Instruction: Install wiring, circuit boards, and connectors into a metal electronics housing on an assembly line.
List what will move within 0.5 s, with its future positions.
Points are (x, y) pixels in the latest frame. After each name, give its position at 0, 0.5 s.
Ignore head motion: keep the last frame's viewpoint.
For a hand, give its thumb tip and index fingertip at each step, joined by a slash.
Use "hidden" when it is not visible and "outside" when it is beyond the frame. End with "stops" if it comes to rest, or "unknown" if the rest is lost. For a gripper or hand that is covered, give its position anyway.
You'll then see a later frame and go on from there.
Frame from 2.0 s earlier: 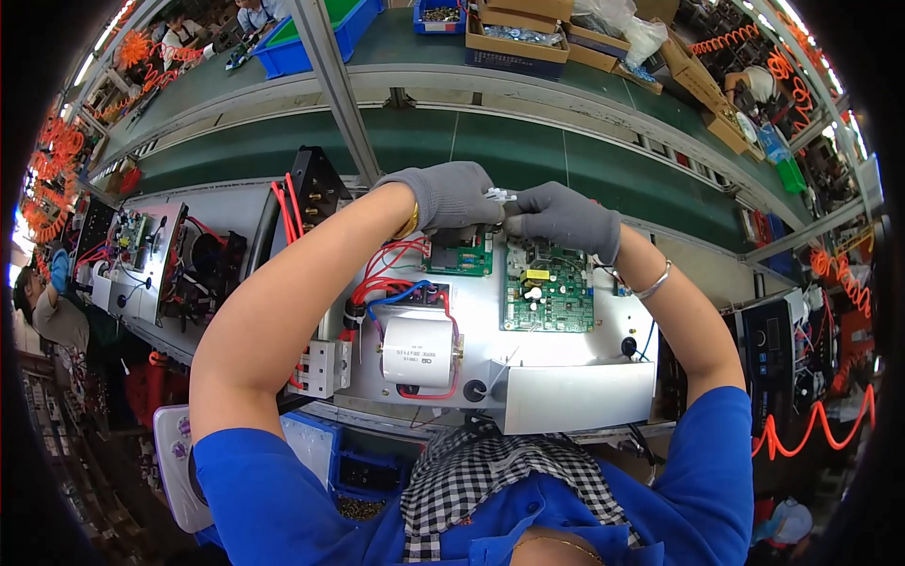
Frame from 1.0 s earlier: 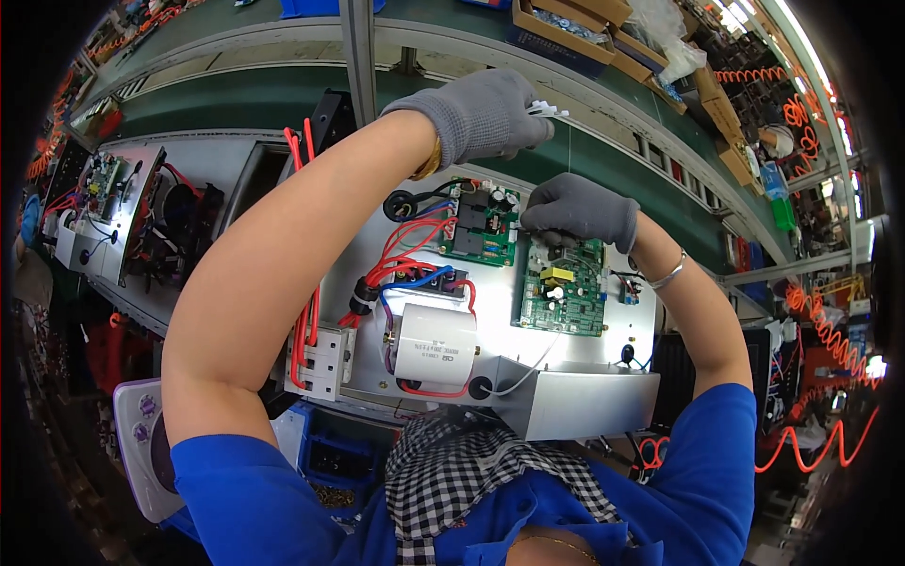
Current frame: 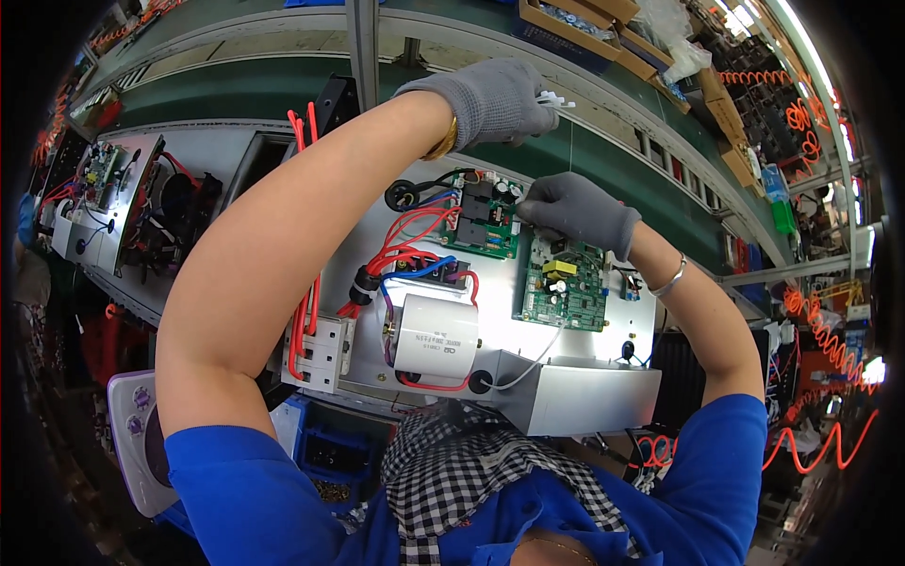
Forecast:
left hand: (564, 126)/(517, 133) (577, 30)/(519, 10)
right hand: (520, 210)/(534, 226) (532, 196)/(546, 212)

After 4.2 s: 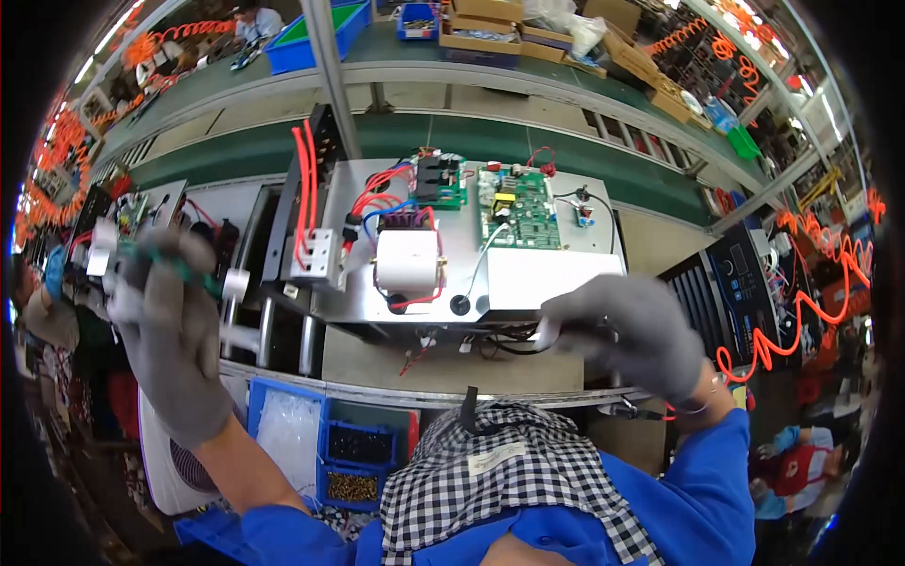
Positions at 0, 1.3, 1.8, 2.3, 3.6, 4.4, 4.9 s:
bunch of white cable ties: (110, 272) hidden hidden (482, 40) (453, 41) (473, 29) (467, 37)
green twisted wire with white connectors: (170, 263) (519, 52) (527, 56) (510, 61) (480, 55) (495, 48) (491, 55)
short dark wire with white connectors: (547, 333) (501, 240) (496, 242) (496, 231) (481, 177) (480, 190) (476, 191)
left hand: (162, 266)/(174, 224) (519, 31)/(513, 52) (521, 31)/(518, 49) (503, 56)/(502, 66) (485, 50)/(472, 65) (495, 39)/(494, 50) (492, 47)/(491, 62)
right hand: (559, 345)/(549, 318) (505, 234)/(525, 239) (498, 238)/(524, 248) (499, 236)/(522, 240) (482, 185)/(487, 194) (483, 186)/(497, 192) (470, 184)/(490, 195)

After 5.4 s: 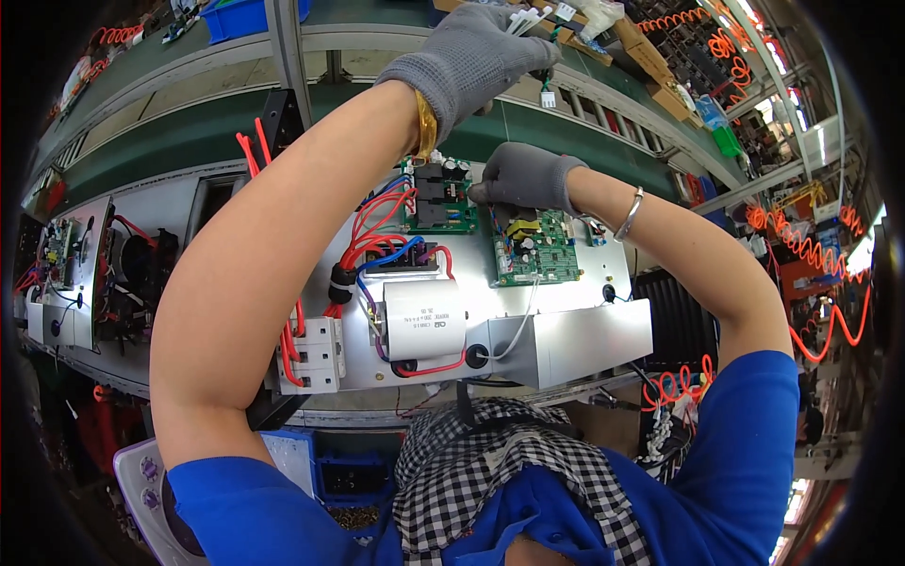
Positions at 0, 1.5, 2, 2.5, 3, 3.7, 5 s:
bunch of white cable ties: (525, 21) (500, 66) (486, 53) (508, 58) (506, 50) (499, 108) (543, 142)
green twisted wire with white connectors: (552, 57) (529, 94) (474, 187) (472, 186) (474, 181) hidden hidden
left hand: (560, 50)/(542, 64) (528, 90)/(516, 106) (509, 68)/(498, 81) (528, 80)/(519, 83) (526, 75)/(521, 80) (526, 138)/(515, 147) (568, 173)/(554, 164)
right hand: (474, 197)/(504, 214) (555, 66)/(529, 63) (484, 177)/(484, 189) (472, 171)/(479, 180) (470, 172)/(483, 191) (535, 106)/(512, 99) (635, 141)/(620, 139)

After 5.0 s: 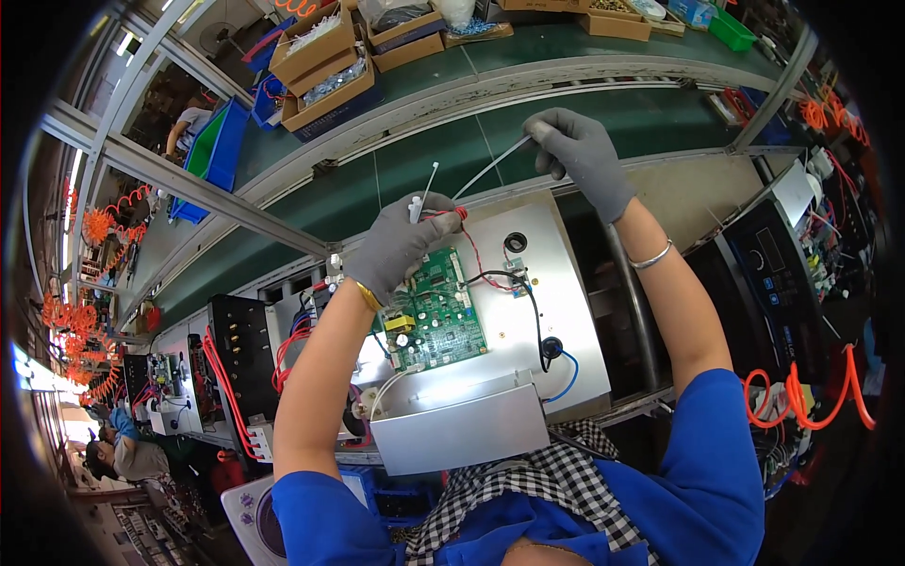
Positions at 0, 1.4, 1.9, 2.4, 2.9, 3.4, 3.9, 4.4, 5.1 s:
bunch of white cable ties: (417, 207) (426, 215) (431, 214) (449, 211) (432, 217) (433, 216) (441, 222) (454, 224) (439, 218)
single white cable tie: (492, 166) (474, 180) (476, 206) (457, 219) hidden hidden hidden hidden (458, 227)
left hand: (457, 225)/(452, 214) (458, 233)/(451, 215) (459, 230)/(450, 215) (463, 232)/(450, 222) (442, 227)/(423, 229) (447, 225)/(425, 231) (456, 237)/(443, 225) (466, 253)/(445, 230) (449, 240)/(452, 230)
right hand: (536, 128)/(527, 132) (511, 176)/(507, 170) (490, 187)/(489, 184) (459, 212)/(461, 209) (484, 289)/(481, 272) (482, 277)/(477, 262) (483, 250)/(483, 239) (491, 269)/(481, 241) (471, 232)/(466, 229)

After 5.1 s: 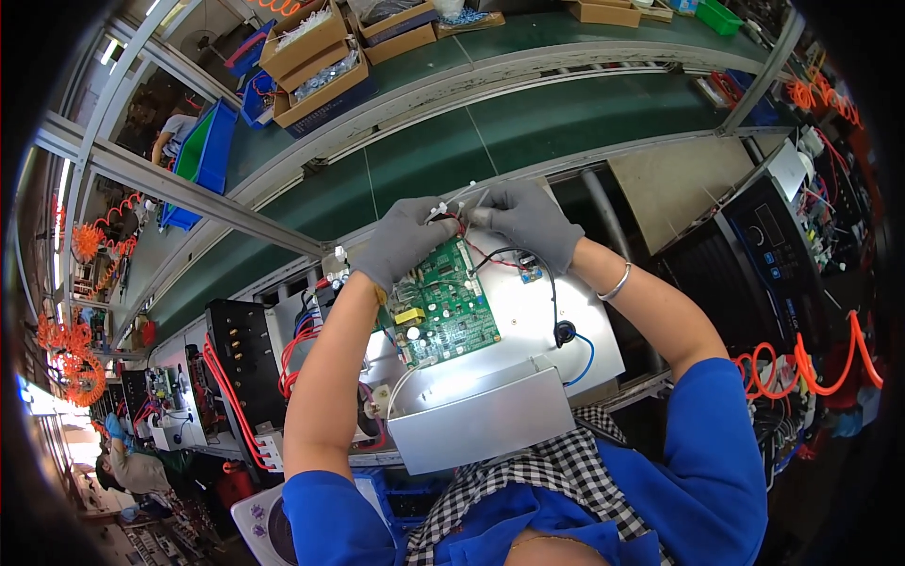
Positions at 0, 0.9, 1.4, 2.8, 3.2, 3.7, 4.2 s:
bunch of white cable ties: (441, 208) (439, 206) (438, 205) (443, 196) (530, 276) (610, 472) (589, 448)
single white cable tie: (462, 215) (465, 219) (463, 215) (490, 219) (496, 214) (503, 207) (503, 207)
left hand: (453, 229)/(454, 219) (455, 224)/(453, 225) (455, 222)/(448, 224) (452, 218)/(454, 192) (514, 292)/(542, 246) (600, 479)/(654, 439) (599, 457)/(608, 429)
right hand: (475, 220)/(469, 218) (472, 244)/(456, 214) (466, 228)/(459, 213) (507, 204)/(494, 202) (576, 303)/(560, 273) (621, 480)/(626, 461) (615, 457)/(613, 444)

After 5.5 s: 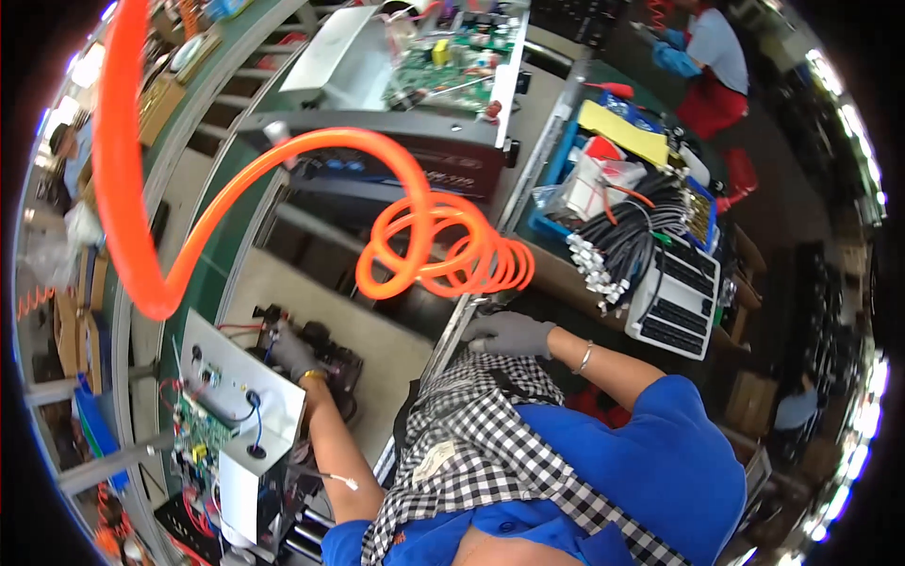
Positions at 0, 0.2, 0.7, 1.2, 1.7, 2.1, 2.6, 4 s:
bunch of white cable ties: (271, 334) (279, 329) (297, 328) (318, 328) (342, 327) (419, 325) (343, 346) hidden
single white cable tie: hidden hidden hidden hidden (678, 158) (471, 341) (345, 328) (310, 319)
left hand: (278, 320)/(283, 323) (280, 315)/(293, 323) (296, 326)/(298, 324) (324, 328)/(322, 323) (361, 322)/(360, 310) (429, 328)/(441, 300) (355, 336)/(348, 329) (300, 328)/(314, 339)
right hand: (475, 348)/(468, 338) (543, 297)/(535, 298) (618, 175)/(617, 175) (618, 179)/(618, 176) (670, 164)/(664, 168) (479, 326)/(476, 323) (349, 310)/(343, 308) (311, 315)/(303, 312)

